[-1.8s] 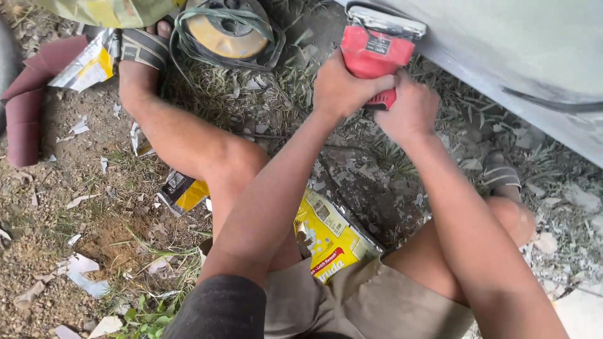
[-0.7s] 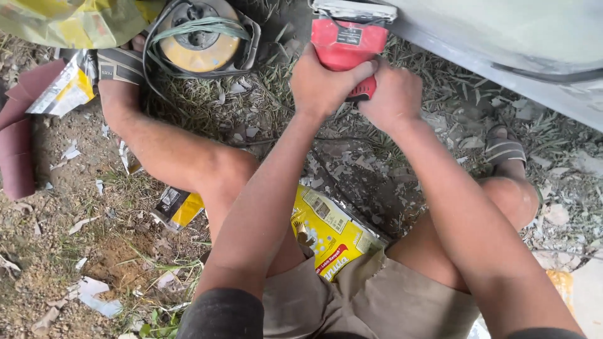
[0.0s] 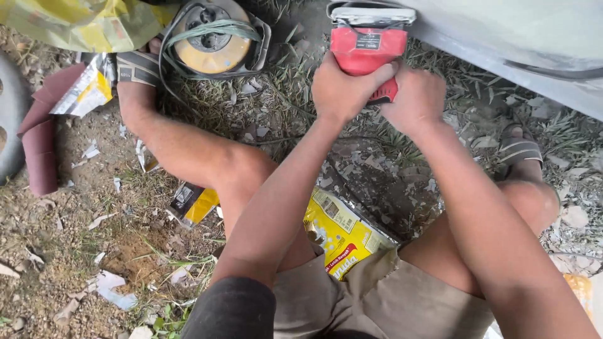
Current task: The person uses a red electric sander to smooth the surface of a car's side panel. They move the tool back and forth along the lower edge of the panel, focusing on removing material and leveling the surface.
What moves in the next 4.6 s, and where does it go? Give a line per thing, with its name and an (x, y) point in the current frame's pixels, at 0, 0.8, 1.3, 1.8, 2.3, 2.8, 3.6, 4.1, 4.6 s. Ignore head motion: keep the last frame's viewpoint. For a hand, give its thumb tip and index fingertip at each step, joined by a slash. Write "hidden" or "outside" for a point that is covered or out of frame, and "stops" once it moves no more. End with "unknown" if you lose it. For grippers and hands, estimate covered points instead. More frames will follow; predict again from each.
red electric sander: (368, 47) (341, 40) (355, 50) (359, 54) (352, 53) (319, 39) (335, 40) (315, 33) (335, 37)
left hand: (391, 65)/(350, 59) (373, 55)/(331, 50) (391, 60)/(350, 60) (397, 68)/(356, 59) (403, 65)/(368, 50) (357, 52)/(336, 39) (363, 56)/(333, 42) (342, 43)/(325, 43) (360, 57)/(332, 46)
right hand: (382, 102)/(386, 81) (363, 94)/(366, 74) (389, 93)/(387, 76) (393, 95)/(392, 78) (386, 83)/(382, 79) (357, 69)/(351, 63) (366, 72)/(369, 63) (354, 73)/(351, 61) (363, 78)/(362, 62)

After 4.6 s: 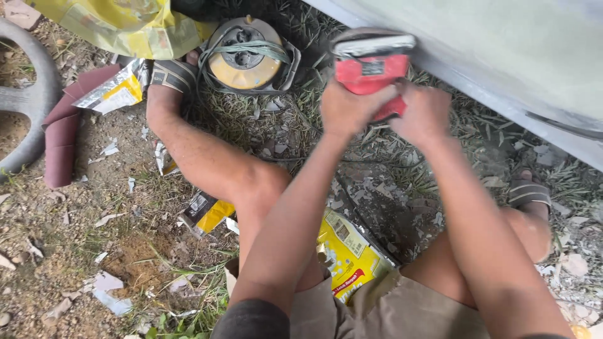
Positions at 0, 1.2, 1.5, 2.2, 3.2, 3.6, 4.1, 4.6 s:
red electric sander: (372, 72) (383, 77) (355, 61) (352, 62) (351, 61) (344, 60) (354, 68) (362, 69)
left hand: (399, 95)/(370, 80) (404, 92)/(382, 90) (376, 80)/(353, 86) (377, 79)/(359, 80) (380, 76)/(368, 67) (375, 74)/(365, 63) (379, 79)/(369, 71) (385, 80)/(374, 66)
right hand: (391, 111)/(391, 96) (400, 118)/(399, 113) (376, 112)/(372, 98) (378, 107)/(377, 93) (378, 107)/(378, 91) (380, 105)/(383, 94) (395, 110)/(392, 102) (393, 115)/(394, 109)

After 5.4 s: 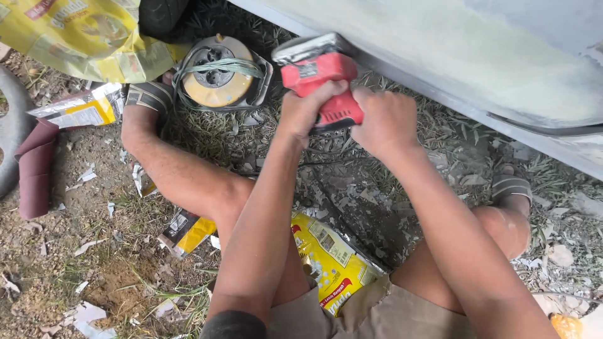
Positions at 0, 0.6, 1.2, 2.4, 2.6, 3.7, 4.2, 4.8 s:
red electric sander: (318, 75) (322, 81) (317, 79) (311, 77) (333, 87) (349, 114) (328, 97) (335, 90)
left hand: (358, 82)/(335, 79) (360, 89)/(336, 85) (355, 85)/(332, 85) (342, 91)/(330, 80) (364, 103)/(351, 92) (356, 103)/(344, 96) (350, 98)/(337, 96) (365, 103)/(354, 96)
right hand: (365, 124)/(359, 114) (365, 128)/(361, 115) (361, 126)/(356, 109) (352, 118)/(351, 108) (369, 127)/(369, 124) unknown

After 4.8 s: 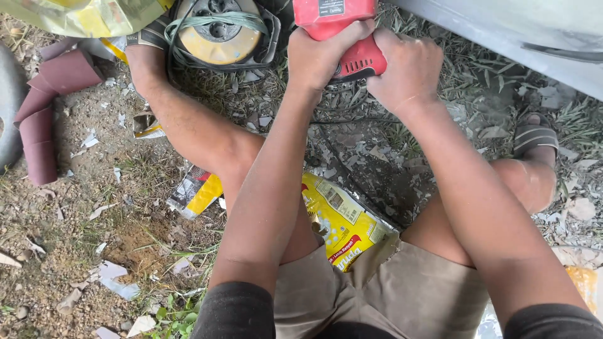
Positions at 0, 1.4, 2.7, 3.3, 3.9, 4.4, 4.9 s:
red electric sander: (335, 19) (338, 17) (332, 12) (335, 7) (354, 9) (353, 8) (386, 23)
left hand: (370, 28)/(358, 22) (374, 25)/(358, 16) (359, 19)/(348, 17) (355, 21)/(343, 22) (365, 27)/(345, 35) (366, 25)/(344, 33) (406, 40)/(380, 44)
right hand: (380, 70)/(380, 53) (378, 67)/(380, 50) (372, 64)/(376, 47) (365, 56)/(366, 45) (370, 62)/(374, 48) (374, 67)/(378, 47) (394, 79)/(395, 67)

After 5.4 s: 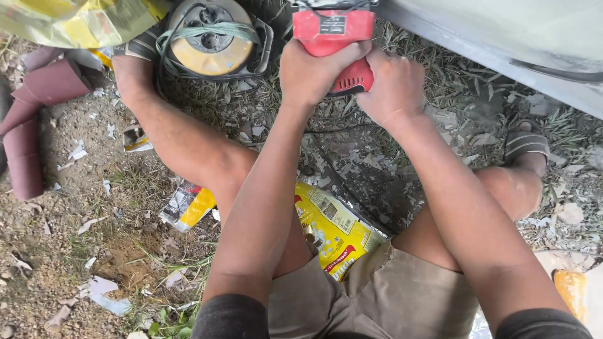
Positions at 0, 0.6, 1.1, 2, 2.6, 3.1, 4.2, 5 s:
red electric sander: (334, 33) (336, 37) (372, 47) (343, 41) (334, 39) (349, 45) (347, 47) (357, 48)
left hand: (367, 45)/(346, 47) (375, 44)/(356, 47) (408, 62)/(384, 64) (386, 47)/(363, 46) (378, 50)/(352, 46) (389, 53)/(366, 50) (387, 51)/(370, 49) (399, 55)/(380, 54)
right hand: (363, 84)/(368, 67) (373, 84)/(371, 66) (393, 103)/(396, 84) (378, 86)/(376, 70) (364, 84)/(367, 66) (379, 89)/(382, 74) (388, 90)/(387, 77) (395, 92)/(392, 79)

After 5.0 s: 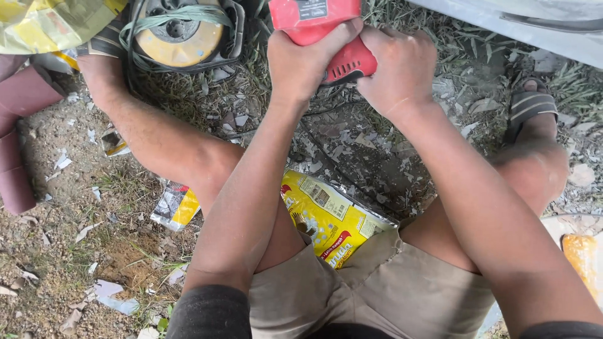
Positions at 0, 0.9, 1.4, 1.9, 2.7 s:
red electric sander: (316, 19) (349, 16) outside (347, 4) (340, 8)
left hand: (357, 22)/(339, 23) (368, 33)/(346, 32) outside (363, 29)/(332, 32) (350, 35)/(334, 24)
right hand: (369, 63)/(362, 49) (370, 71)/(370, 55) (280, 45)/(275, 33) (361, 77)/(361, 63) (358, 72)/(353, 65)

